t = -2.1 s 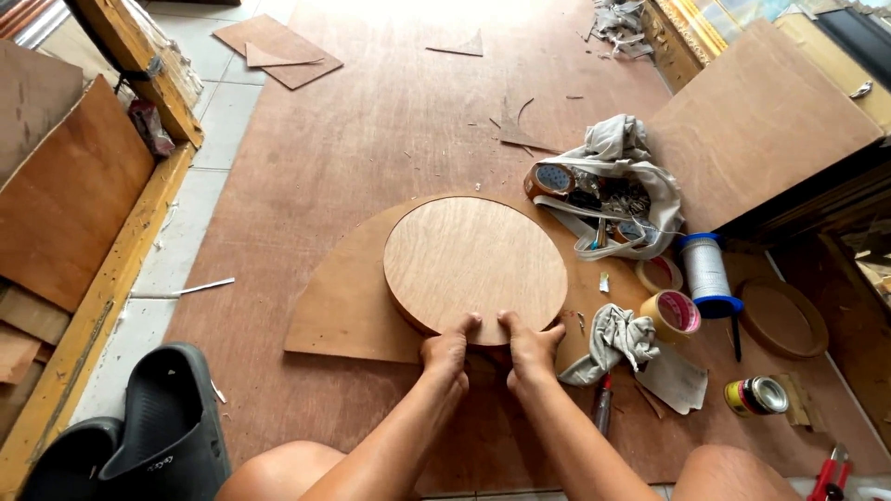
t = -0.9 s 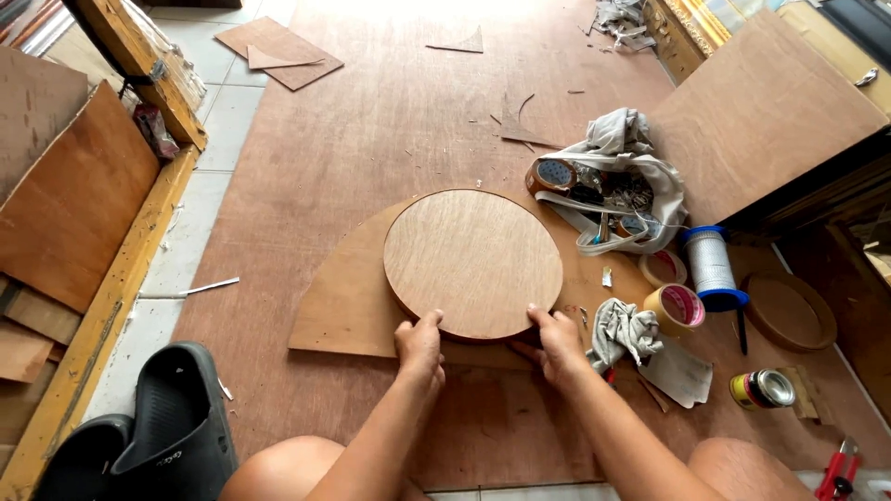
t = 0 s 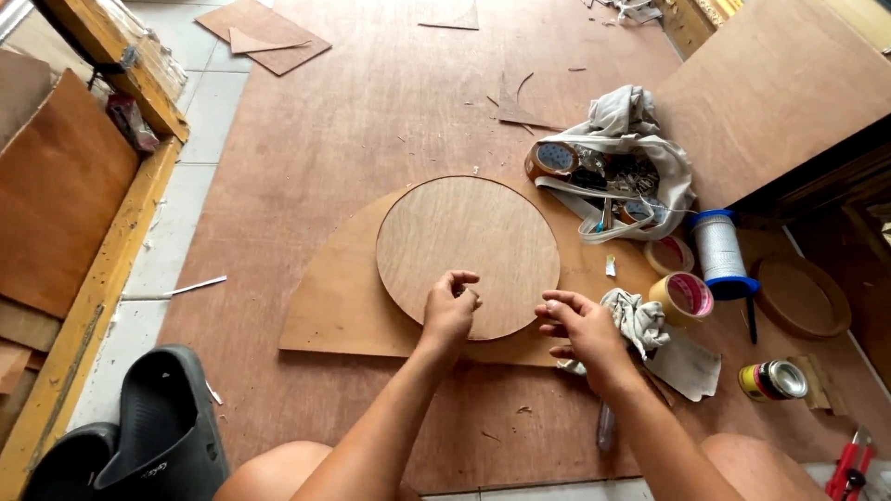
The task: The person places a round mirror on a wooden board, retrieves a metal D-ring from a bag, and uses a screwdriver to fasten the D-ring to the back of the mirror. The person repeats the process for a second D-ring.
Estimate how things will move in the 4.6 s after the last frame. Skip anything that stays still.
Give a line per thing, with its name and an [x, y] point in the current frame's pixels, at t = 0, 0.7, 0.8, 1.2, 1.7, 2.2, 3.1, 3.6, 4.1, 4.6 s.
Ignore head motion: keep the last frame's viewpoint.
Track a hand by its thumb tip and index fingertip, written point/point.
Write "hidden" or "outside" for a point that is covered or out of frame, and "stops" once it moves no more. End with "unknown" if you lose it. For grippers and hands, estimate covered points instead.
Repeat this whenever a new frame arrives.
metal D-ring hanger: [475, 296] [500, 298] [497, 298] [482, 285] [501, 300] [503, 305] [509, 310] [492, 305] [486, 308] [497, 289]
screwdriver with clear and red handle: [606, 422] [606, 422] [606, 422] [606, 422] [606, 422] [606, 422] [606, 422] [624, 367] [524, 282] [523, 259]
left hand: [473, 296]/[476, 280] [504, 299]/[499, 288] [502, 299]/[490, 286] [490, 291]/[474, 279] [506, 307]/[497, 290] [505, 308]/[500, 293] [512, 316]/[506, 304] [491, 307]/[484, 300] [482, 310]/[482, 301] [494, 288]/[492, 288]
right hand: [548, 303]/[544, 295] [505, 300]/[500, 295] [515, 298]/[511, 302] [582, 313]/[579, 309] [522, 299]/[530, 285] [511, 300]/[526, 289] [578, 353]/[599, 360] [633, 391]/[656, 368] [561, 292]/[552, 275] [551, 298]/[551, 291]

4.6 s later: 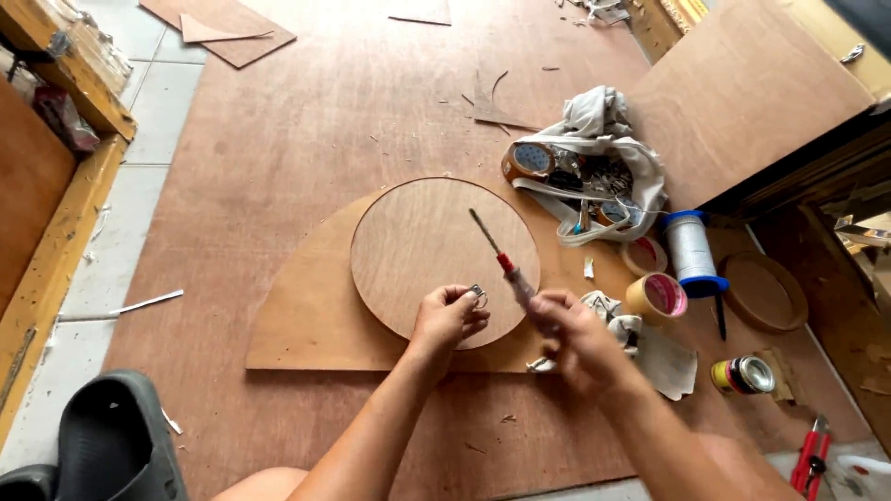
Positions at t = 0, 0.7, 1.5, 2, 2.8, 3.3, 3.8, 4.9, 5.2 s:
metal D-ring hanger: [477, 295] [474, 295] [471, 302] [478, 294] [468, 316] [465, 313] stops
screwdriver with clear and red handle: [510, 270] [521, 304] [502, 313] [508, 300] [529, 283] [505, 279] [505, 282] [485, 285] [476, 292]
left hand: [475, 295]/[473, 294] [474, 302]/[473, 292] [469, 303]/[467, 301] [475, 296]/[473, 293] [463, 311]/[466, 308] [458, 307]/[463, 305] [460, 307]/[464, 304] [465, 321]/[457, 295] [463, 321]/[463, 308]
right hand: [534, 305]/[534, 297] [564, 284]/[545, 283] [531, 301]/[513, 299] [528, 308]/[522, 286] [558, 296]/[550, 268] [530, 281]/[517, 267] [530, 282]/[514, 272] [510, 267]/[500, 278] [479, 271]/[491, 288]

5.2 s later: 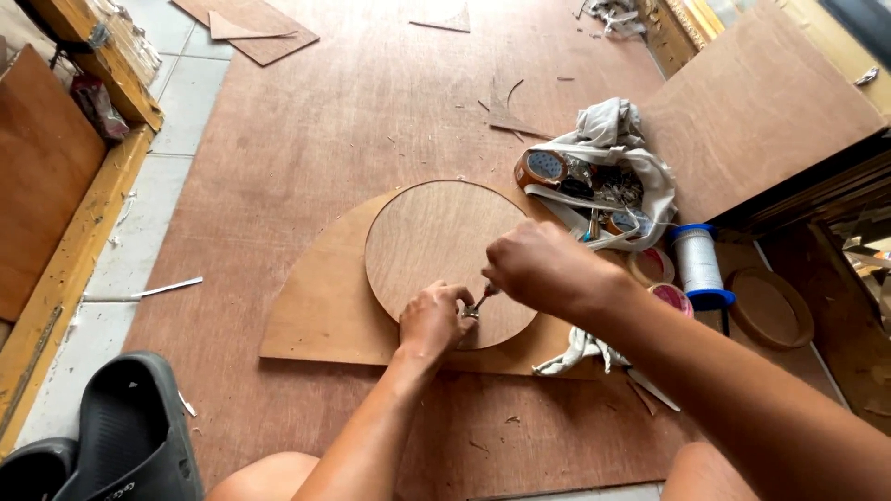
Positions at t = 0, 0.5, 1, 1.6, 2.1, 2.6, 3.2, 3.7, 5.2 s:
right hand: [489, 272]/[500, 289] [496, 277]/[508, 289] [497, 276]/[492, 293] [499, 258]/[511, 280] [505, 259]/[522, 282] [506, 263]/[525, 285] [504, 265]/[520, 259] [500, 272]/[505, 260] [507, 262]/[512, 264]

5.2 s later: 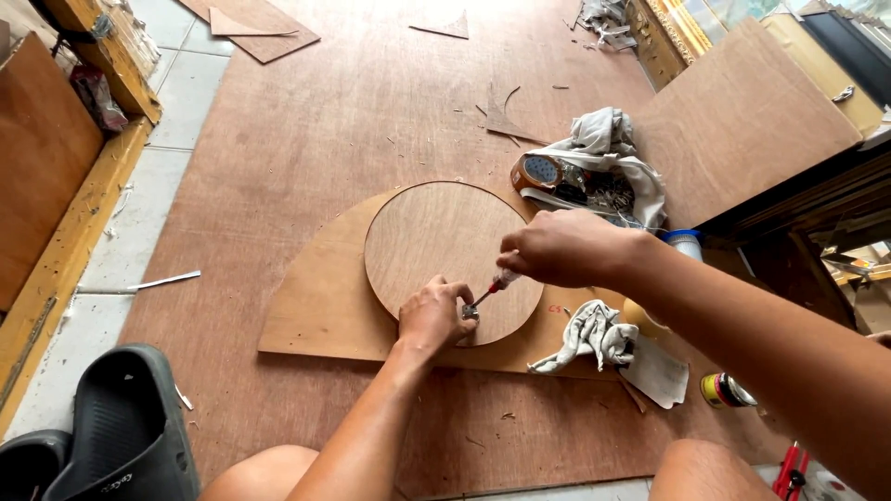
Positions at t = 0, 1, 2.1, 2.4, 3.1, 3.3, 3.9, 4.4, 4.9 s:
right hand: [506, 260]/[510, 262] [503, 272]/[515, 285] [484, 283]/[511, 263] [488, 274]/[512, 280] [487, 282]/[499, 253] [521, 275]/[512, 266] [489, 276]/[501, 282] [504, 278]/[501, 285] [506, 282]/[505, 281]

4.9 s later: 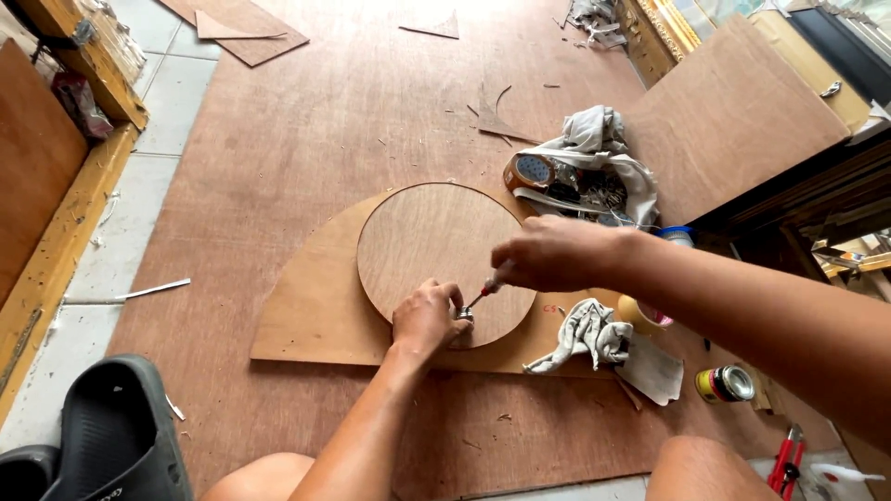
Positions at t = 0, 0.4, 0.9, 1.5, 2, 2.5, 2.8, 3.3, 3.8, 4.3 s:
right hand: [497, 283]/[497, 282] [521, 284]/[497, 284] [518, 280]/[488, 284] [522, 279]/[494, 277] [501, 291]/[489, 260] [496, 279]/[512, 283] [520, 289]/[503, 291] [522, 290]/[496, 273] [496, 288]/[504, 289] [501, 283]/[498, 288]

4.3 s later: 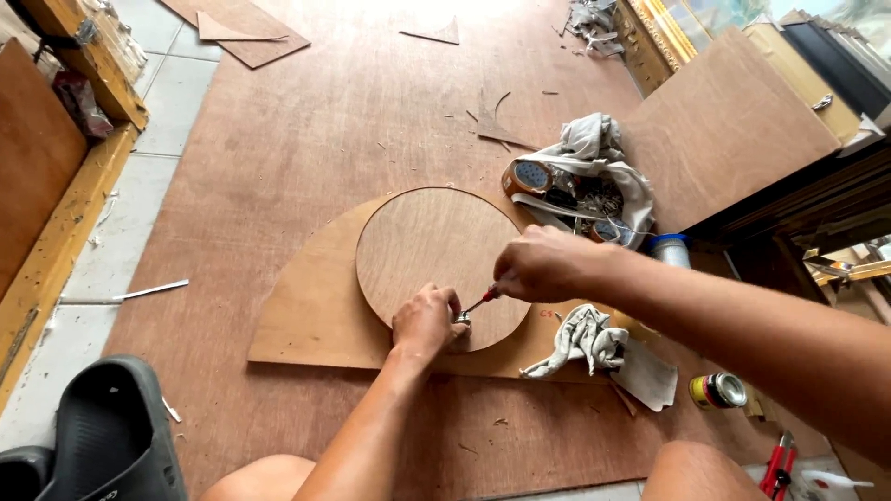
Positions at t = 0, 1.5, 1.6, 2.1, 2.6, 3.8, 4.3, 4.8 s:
screwdriver with clear and red handle: [493, 292] [593, 250] [622, 286] [561, 307] [541, 297] [511, 319] [510, 322] [516, 319]
small metal screw: hidden hidden hidden hidden hidden [450, 282] [453, 290] [459, 305]
left hand: [463, 330]/[457, 316] [460, 333]/[461, 318] [462, 332]/[464, 320] [450, 289]/[448, 290] [495, 296]/[502, 309] [444, 280]/[448, 281] [449, 280]/[451, 287] [455, 299]/[468, 302]
right hand: [499, 287]/[496, 292] [608, 273]/[598, 269] [605, 311]/[610, 296] [558, 318]/[564, 318] [500, 319]/[511, 307] [522, 338]/[519, 320] [520, 335]/[516, 324] [547, 340]/[534, 324]

